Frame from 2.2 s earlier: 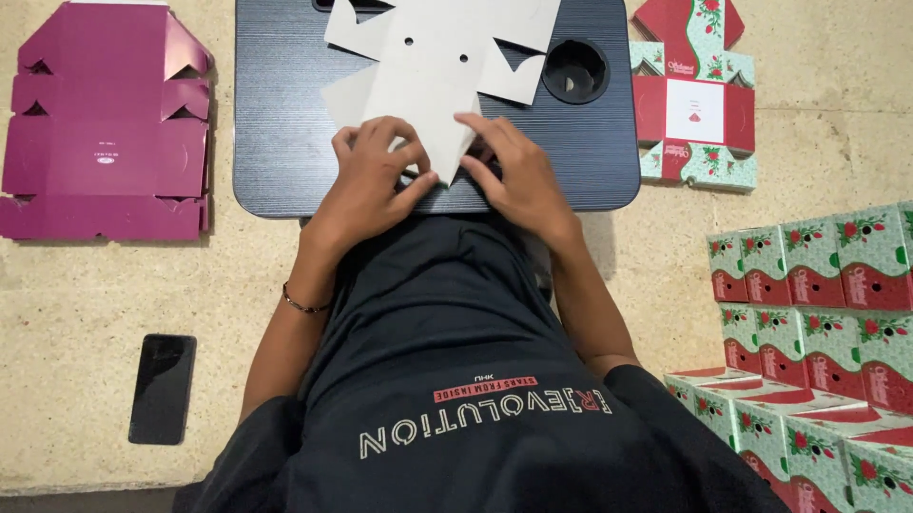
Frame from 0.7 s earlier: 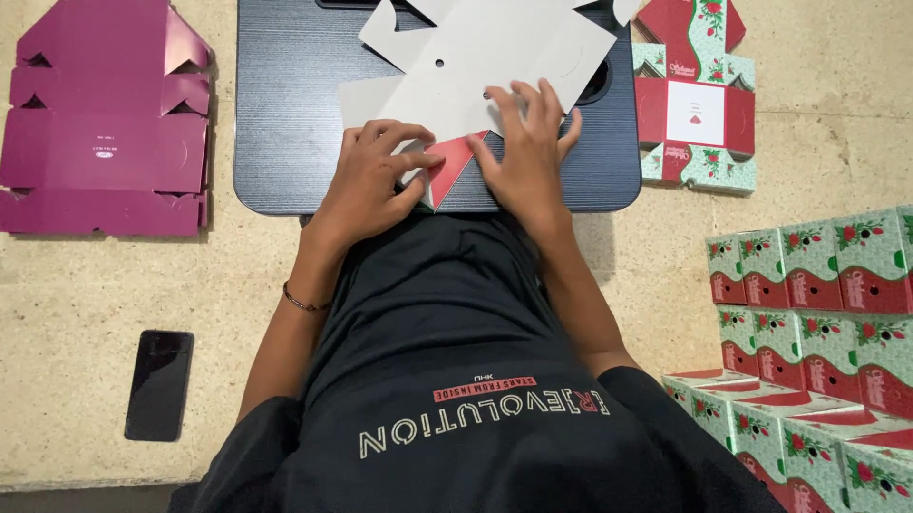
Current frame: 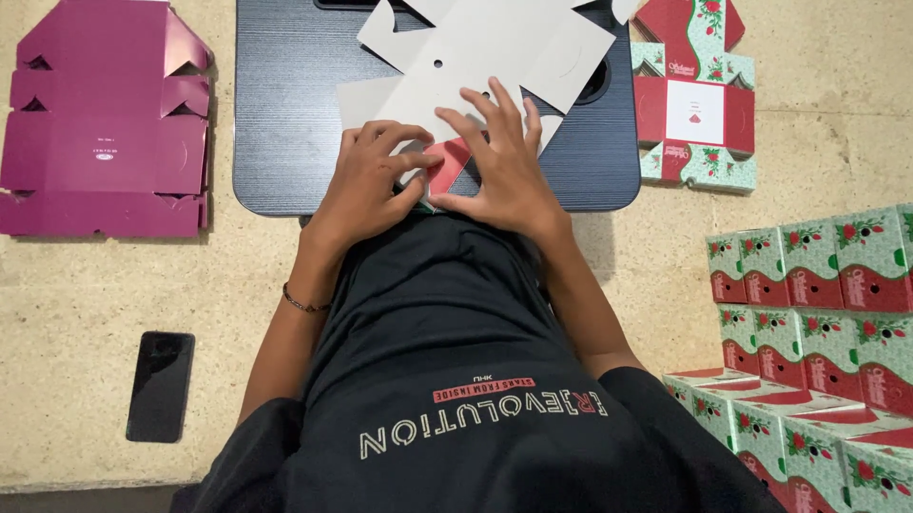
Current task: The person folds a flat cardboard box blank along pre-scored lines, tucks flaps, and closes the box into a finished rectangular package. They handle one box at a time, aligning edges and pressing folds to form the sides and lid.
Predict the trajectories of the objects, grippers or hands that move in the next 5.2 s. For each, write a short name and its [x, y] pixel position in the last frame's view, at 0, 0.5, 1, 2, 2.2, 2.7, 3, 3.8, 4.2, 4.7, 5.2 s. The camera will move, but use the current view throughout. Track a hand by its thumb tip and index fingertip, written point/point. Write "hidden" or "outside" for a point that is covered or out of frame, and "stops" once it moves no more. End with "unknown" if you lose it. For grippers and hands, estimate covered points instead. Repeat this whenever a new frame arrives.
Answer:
red and green floral cardboard box blank: [482, 50] [483, 51] [484, 52] [515, 74] [513, 74] [509, 74] [510, 74] [510, 75] [509, 74] [508, 72] [474, 96]
left hand: [424, 175]/[441, 165] [424, 176]/[442, 165] [425, 175]/[441, 166] [447, 200]/[426, 187] [436, 196]/[429, 186] [442, 184]/[479, 138] [452, 181]/[475, 139] [439, 183]/[481, 147] [463, 185]/[480, 145] [473, 169]/[496, 130] [428, 192]/[455, 153]
right hand: [428, 193]/[443, 111] [430, 192]/[443, 116] [454, 155]/[471, 109] [512, 149]/[528, 85] [500, 135]/[506, 79] [494, 136]/[511, 87] [499, 132]/[521, 85] [510, 126]/[522, 81] [512, 123]/[515, 88] [521, 118]/[517, 92] [537, 197]/[556, 110]

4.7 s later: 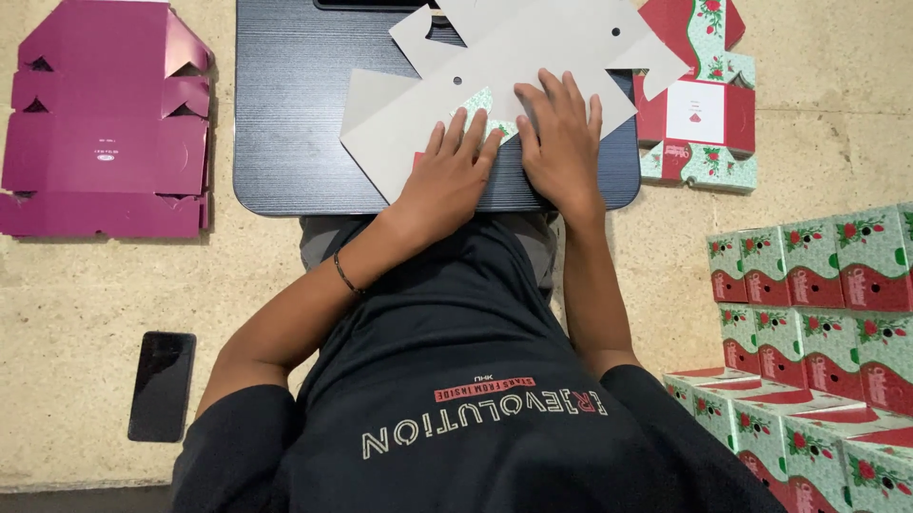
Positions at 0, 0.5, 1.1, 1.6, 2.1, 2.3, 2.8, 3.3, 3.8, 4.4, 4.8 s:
red and green floral cardboard box blank: [508, 74] [474, 98] [466, 103] [465, 104] [462, 107] [460, 107] [460, 107] [459, 106] [459, 106] [403, 136] [360, 134]
left hand: [474, 171]/[496, 131] [429, 193]/[456, 154] [479, 183]/[481, 112] [481, 192]/[483, 132] [475, 195]/[477, 139] [474, 195]/[477, 139] [473, 195]/[475, 139] [473, 194]/[475, 139] [472, 194]/[474, 140] [444, 203]/[428, 181] [468, 188]/[478, 145]
right hand: [521, 119]/[517, 94] [537, 199]/[557, 112] [515, 115]/[560, 62] [550, 100]/[571, 69] [526, 117]/[558, 61] [560, 105]/[586, 62] [541, 111]/[563, 69] [531, 112]/[569, 57] [554, 113]/[597, 66] [580, 134]/[581, 136] [503, 153]/[523, 104]

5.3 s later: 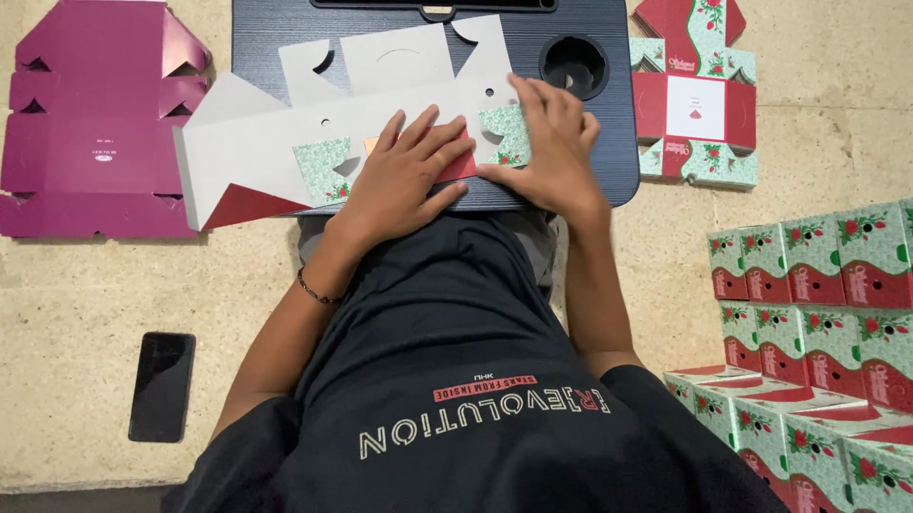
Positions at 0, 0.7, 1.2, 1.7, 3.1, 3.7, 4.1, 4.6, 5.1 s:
red and green floral cardboard box blank: [354, 131] [353, 131] [353, 131] [361, 112] [453, 73] [456, 74] stops
left hand: [467, 188]/[472, 138] [467, 188]/[469, 133] [468, 190]/[470, 135] [453, 185]/[464, 160] [442, 181]/[443, 148] [450, 182]/[442, 169] [456, 186]/[442, 147] [452, 191]/[439, 168] [449, 192]/[438, 169]
right hand: [475, 168]/[509, 80] [486, 165]/[522, 70] [478, 166]/[507, 79] [528, 134]/[532, 133] [482, 182]/[466, 171] [482, 183]/[490, 106] [481, 138]/[499, 97] [477, 147]/[496, 88] [475, 164]/[491, 90]

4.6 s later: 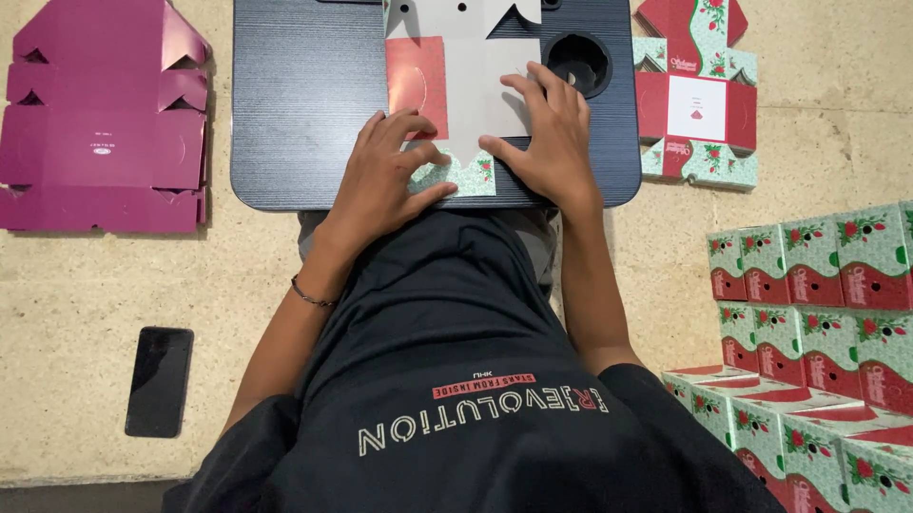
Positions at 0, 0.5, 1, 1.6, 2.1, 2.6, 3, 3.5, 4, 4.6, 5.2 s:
red and green floral cardboard box blank: [462, 71] [464, 71] [464, 72] [500, 71] [506, 71] [515, 92] stops
left hand: [454, 188]/[441, 165] [451, 189]/[440, 166] [445, 191]/[439, 168] [432, 163]/[430, 125] [472, 195]/[461, 117] [436, 177]/[442, 154] [453, 180]/[432, 153] [458, 204]/[432, 156] stops
right hand: [479, 144]/[499, 85] [477, 162]/[494, 87] [516, 102]/[546, 57] [500, 133]/[504, 93] [498, 132]/[495, 106] [472, 170]/[511, 112] [462, 172]/[487, 113] [511, 126]/[550, 79] [503, 134]/[549, 84] [495, 140]/[536, 85] [478, 146]/[537, 82]

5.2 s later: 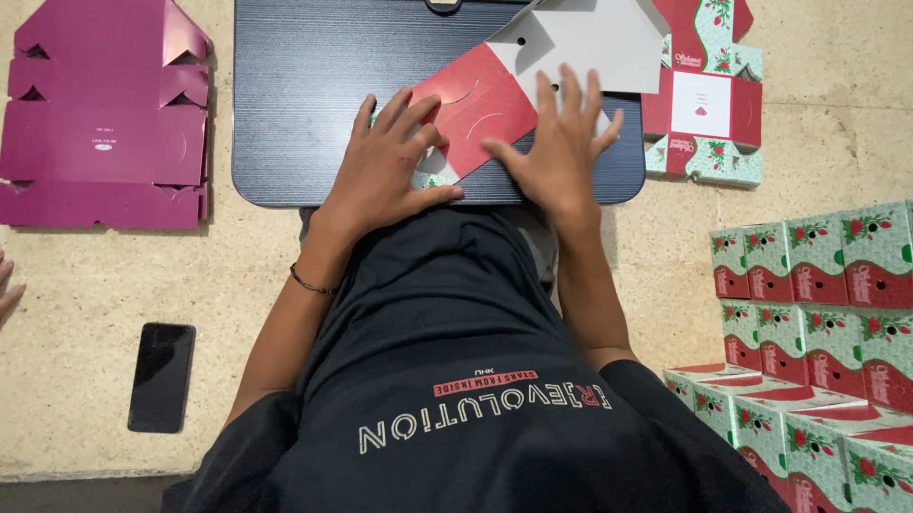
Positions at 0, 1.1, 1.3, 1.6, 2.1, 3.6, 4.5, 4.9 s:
red and green floral cardboard box blank: [519, 88] [517, 85] [517, 86] [518, 86] [492, 93] [476, 113] stops
left hand: [462, 196]/[438, 151] [461, 194]/[437, 152] [461, 192]/[437, 151] [462, 192]/[439, 148] [410, 186]/[404, 143] [488, 177]/[490, 111] stops
right hand: [481, 142]/[541, 77] [499, 132]/[544, 80] [510, 123]/[560, 74] [465, 160]/[503, 96] [549, 196]/[561, 127] [536, 129]/[559, 87] [496, 137]/[532, 72] [504, 132]/[541, 70]

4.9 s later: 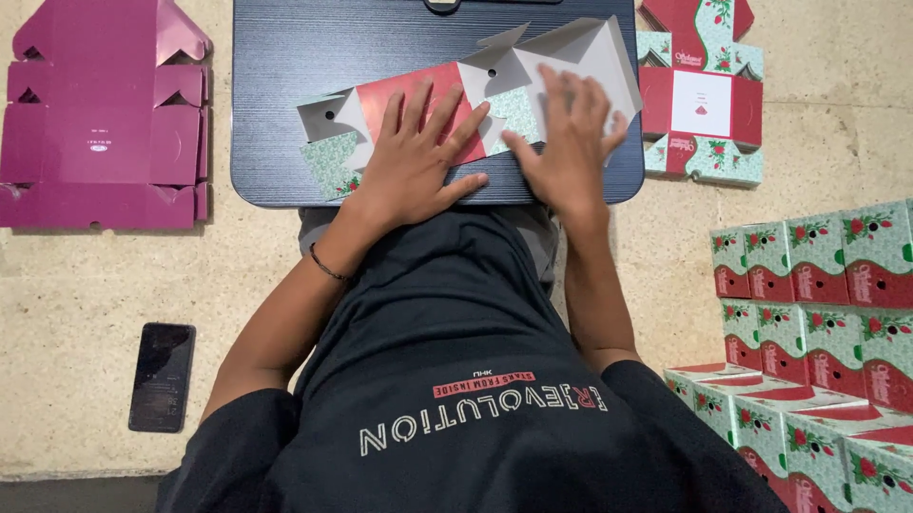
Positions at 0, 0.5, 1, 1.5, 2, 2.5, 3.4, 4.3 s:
red and green floral cardboard box blank: [472, 111] [472, 111] [456, 114] [435, 119] [437, 115] [437, 114] [434, 115] [449, 103]
left hand: [487, 179]/[486, 106] [486, 179]/[479, 105] [464, 172]/[453, 100] [441, 145]/[427, 85] [479, 131]/[440, 66] [474, 133]/[457, 83] [473, 134]/[459, 93] [318, 183]/[301, 169]
right hand: [504, 132]/[541, 70] [508, 132]/[541, 74] [573, 180]/[596, 116] [564, 109]/[569, 99] [565, 109]/[604, 58] [575, 112]/[623, 60] [519, 134]/[571, 65] [433, 126]/[431, 92]

